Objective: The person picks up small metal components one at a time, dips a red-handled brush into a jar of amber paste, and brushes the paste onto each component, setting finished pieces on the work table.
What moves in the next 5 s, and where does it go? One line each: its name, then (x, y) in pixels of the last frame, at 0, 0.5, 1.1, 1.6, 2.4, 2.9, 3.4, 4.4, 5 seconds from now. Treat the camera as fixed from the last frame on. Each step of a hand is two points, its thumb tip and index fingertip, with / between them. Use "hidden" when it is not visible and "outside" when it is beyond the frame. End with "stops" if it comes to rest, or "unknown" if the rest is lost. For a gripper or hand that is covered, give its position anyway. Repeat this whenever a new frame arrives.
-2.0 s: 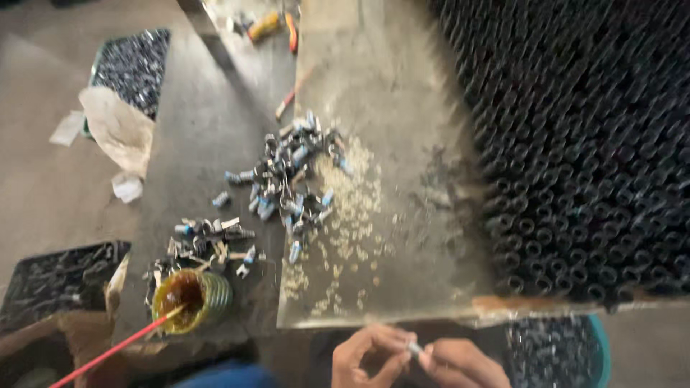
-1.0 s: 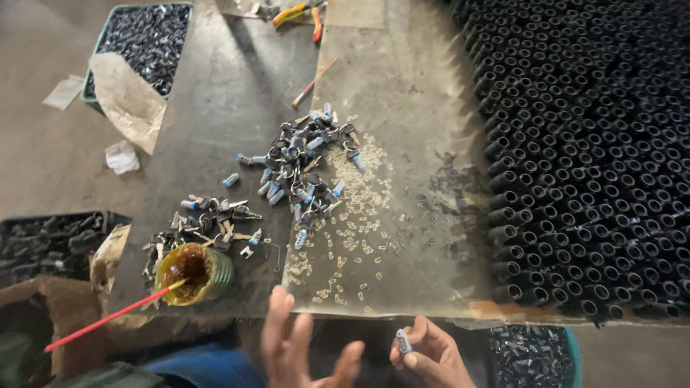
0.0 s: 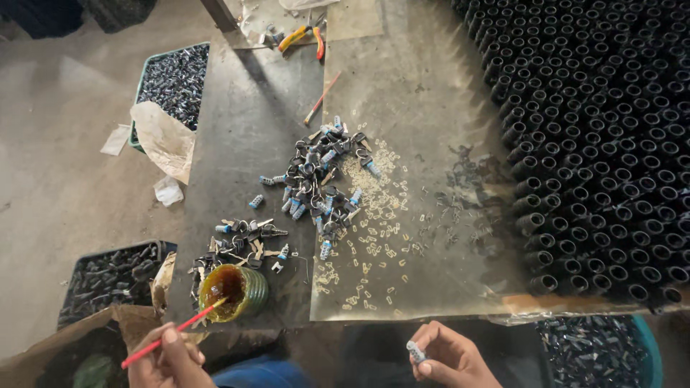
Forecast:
red-handled brush: (175, 332) (186, 329) (208, 315) (213, 310) (388, 310) (381, 318) (390, 322) (390, 338) (368, 339)
lock cylinder with key: (416, 352) (423, 349) (420, 341) (414, 340) (470, 331) (458, 334) (460, 336) (465, 336) (457, 341)
left hand: (170, 333)/(172, 332) (178, 327)/(179, 323) (219, 310)/(219, 316) (224, 314)/(222, 320) (358, 311)/(364, 305) (347, 322)/(356, 317) (360, 326)/(365, 320) (356, 334)/(363, 332) (330, 338)/(340, 333)
right hand: (420, 366)/(419, 351) (428, 365)/(428, 348) (425, 355)/(423, 339) (421, 355)/(422, 340) (474, 347)/(478, 338) (464, 347)/(459, 341) (463, 349)/(463, 344) (471, 351)/(471, 338) (464, 355)/(465, 346)

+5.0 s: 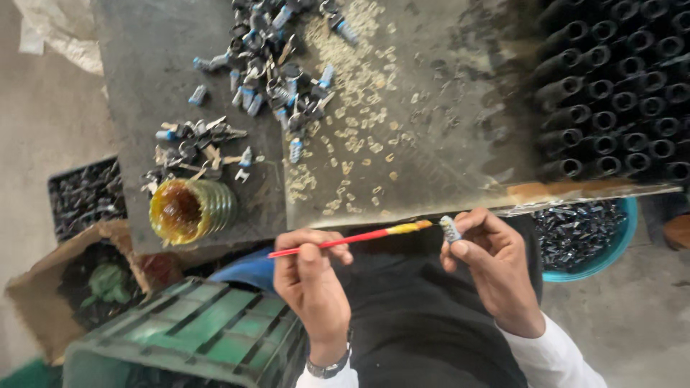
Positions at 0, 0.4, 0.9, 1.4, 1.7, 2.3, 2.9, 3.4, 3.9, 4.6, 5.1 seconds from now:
red-handled brush: (351, 239) (121, 289) (117, 255) stops
lock cylinder with key: (295, 149) (295, 149) (295, 149) (417, 235) (443, 259) (469, 242) (459, 232) (457, 195) (472, 186) (447, 186) (499, 211)
left hand: (306, 245)/(318, 237) (100, 308)/(116, 298) (297, 154)/(282, 152) (421, 230)/(405, 210) (388, 165)/(394, 140) (394, 189)/(385, 160) (374, 222)/(371, 216) (409, 218)/(407, 207) (410, 203)/(407, 194) (384, 202)/(375, 216) (384, 212)/(382, 214)
right hand: (457, 244)/(458, 235) (454, 240)/(456, 235) (560, 239)/(563, 225) (430, 259)/(438, 227) (450, 263)/(431, 249) (458, 258)/(450, 207) (461, 247)/(447, 235) (436, 209)/(430, 201) (437, 190)/(439, 179) (430, 191)/(432, 179) (509, 220)/(467, 195)

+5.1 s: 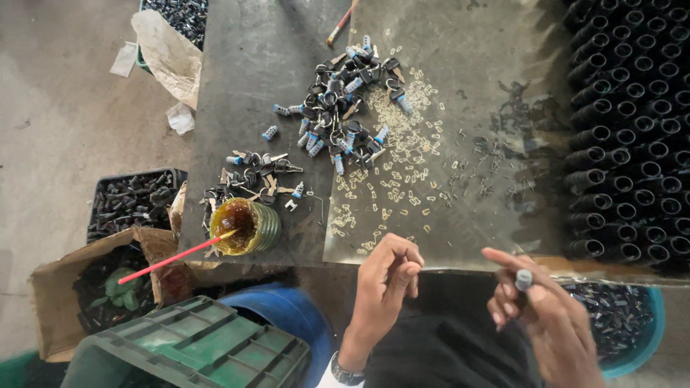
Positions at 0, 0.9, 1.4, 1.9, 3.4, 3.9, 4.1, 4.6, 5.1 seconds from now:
red-handled brush: (178, 257) (178, 257) (178, 257) (178, 257) (178, 257) (181, 262) (192, 271) (338, 284) (372, 270)
lock cylinder with key: (523, 281) (481, 292) (472, 303) (479, 295) (460, 330) (452, 329) (454, 320) (465, 298) (458, 295)
left hand: (417, 261)/(415, 264) (441, 287)/(439, 279) (458, 301)/(456, 291) (463, 301)/(462, 292) (374, 300)/(372, 284) (178, 262)/(185, 252) (175, 273)/(193, 269) (315, 280)/(332, 282) (361, 254)/(371, 263)
right hand: (533, 290)/(493, 260) (484, 305)/(479, 290) (472, 318)/(476, 308) (491, 302)/(466, 286) (464, 336)/(452, 324) (454, 342)/(444, 328) (461, 334)/(454, 323) (479, 311)/(476, 303) (460, 309)/(469, 297)

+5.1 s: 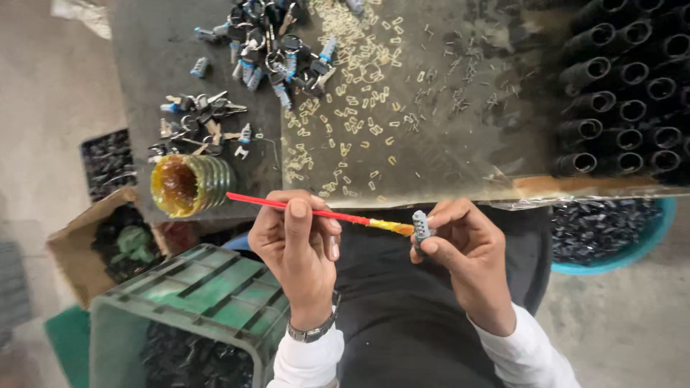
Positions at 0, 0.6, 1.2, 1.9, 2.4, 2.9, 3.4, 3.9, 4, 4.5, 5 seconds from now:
red-handled brush: (320, 213) (200, 248) (110, 209) stops
lock cylinder with key: (420, 226) (413, 230) (481, 244) hidden hidden hidden hidden hidden hidden hidden hidden
lock cylinder with key: (327, 50) (327, 50) (327, 50) (322, 74) (473, 240) (453, 274) (452, 237) (428, 222) (428, 225) (424, 226) (422, 221)
left hand: (294, 202)/(313, 207) (165, 253)/(189, 250) (121, 294)/(111, 288) (312, 83)/(303, 86) (424, 233)/(419, 211) (421, 217)/(414, 178) (390, 214)/(388, 206) (392, 219)/(392, 211) (396, 223)/(392, 214) (408, 227)/(404, 219) (408, 229)/(402, 222)
right hand: (422, 241)/(432, 227) (418, 246)/(423, 233) (487, 258)/(485, 239) (578, 215)/(592, 207) (472, 244)/(437, 266) (441, 274)/(435, 249) (458, 248)/(431, 228) (433, 233)/(429, 226) (437, 234)/(431, 228) (432, 238)/(438, 231) (424, 237)/(432, 230)

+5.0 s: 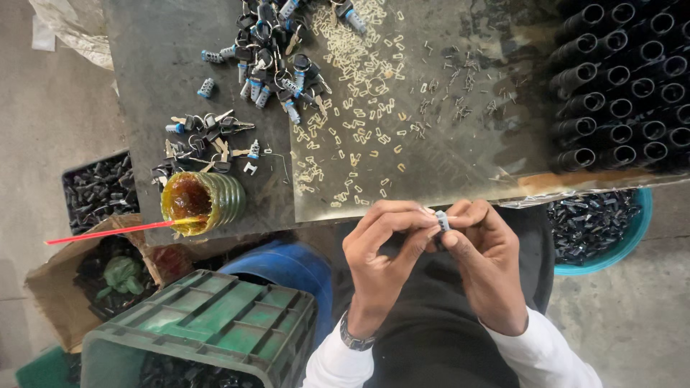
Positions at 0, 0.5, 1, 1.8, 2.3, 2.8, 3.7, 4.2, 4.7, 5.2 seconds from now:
red-handled brush: (126, 230) (126, 230) (120, 222) (300, 250) (345, 246) (349, 246) (152, 249) stops
lock cylinder with key: (442, 221) (429, 245) (408, 243) (420, 242) (436, 237) (436, 234) (572, 228) hidden hidden hidden
lock cylinder with key: (300, 79) (300, 79) (300, 79) (300, 79) (300, 79) (300, 79) (300, 79) (305, 77) (450, 230) (463, 244)
left hand: (433, 227)/(428, 220) (338, 236)/(339, 222) (114, 223)/(122, 215) (250, 254)/(264, 243) (320, 253)/(320, 243) (325, 251)/(326, 242) (141, 305)/(88, 343) (306, 102)/(304, 82) (456, 237)/(448, 198) (440, 181)/(438, 149)
right hand: (446, 236)/(453, 229) (442, 249)/(442, 240) (426, 243)/(417, 233) (435, 251)/(435, 244) (448, 245)/(448, 238) (447, 242)/(448, 234) (574, 238)/(580, 235) (596, 220)/(603, 207) (440, 240)/(436, 222) (451, 254)/(438, 257)

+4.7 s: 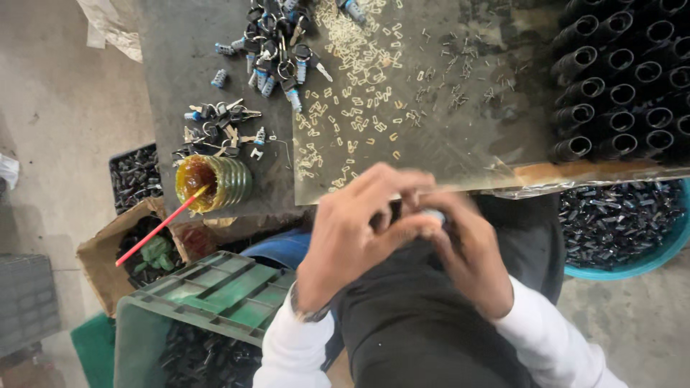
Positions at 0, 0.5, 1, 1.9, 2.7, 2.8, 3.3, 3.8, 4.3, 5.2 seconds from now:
lock cylinder with key: (431, 218) (455, 234) (457, 211) (443, 147) (431, 151) (432, 150) (438, 148) (425, 156) (425, 153) (469, 170)
left hand: (430, 222)/(423, 184) (429, 170)/(426, 136) (406, 197)/(401, 185) (407, 162)/(401, 156) (398, 160)/(397, 155) (398, 158)/(397, 156) (400, 154)/(398, 151) (396, 151)/(395, 149) (372, 148)/(366, 154) (397, 209)/(393, 197)
right hand: (427, 229)/(425, 211) (441, 244)/(430, 247) (442, 217)/(439, 219) (419, 161)/(412, 160) (417, 163)/(421, 159) (416, 163)/(421, 158) (421, 162)/(425, 154) (411, 167)/(417, 156) (418, 160)/(427, 144) (460, 185)/(454, 148)

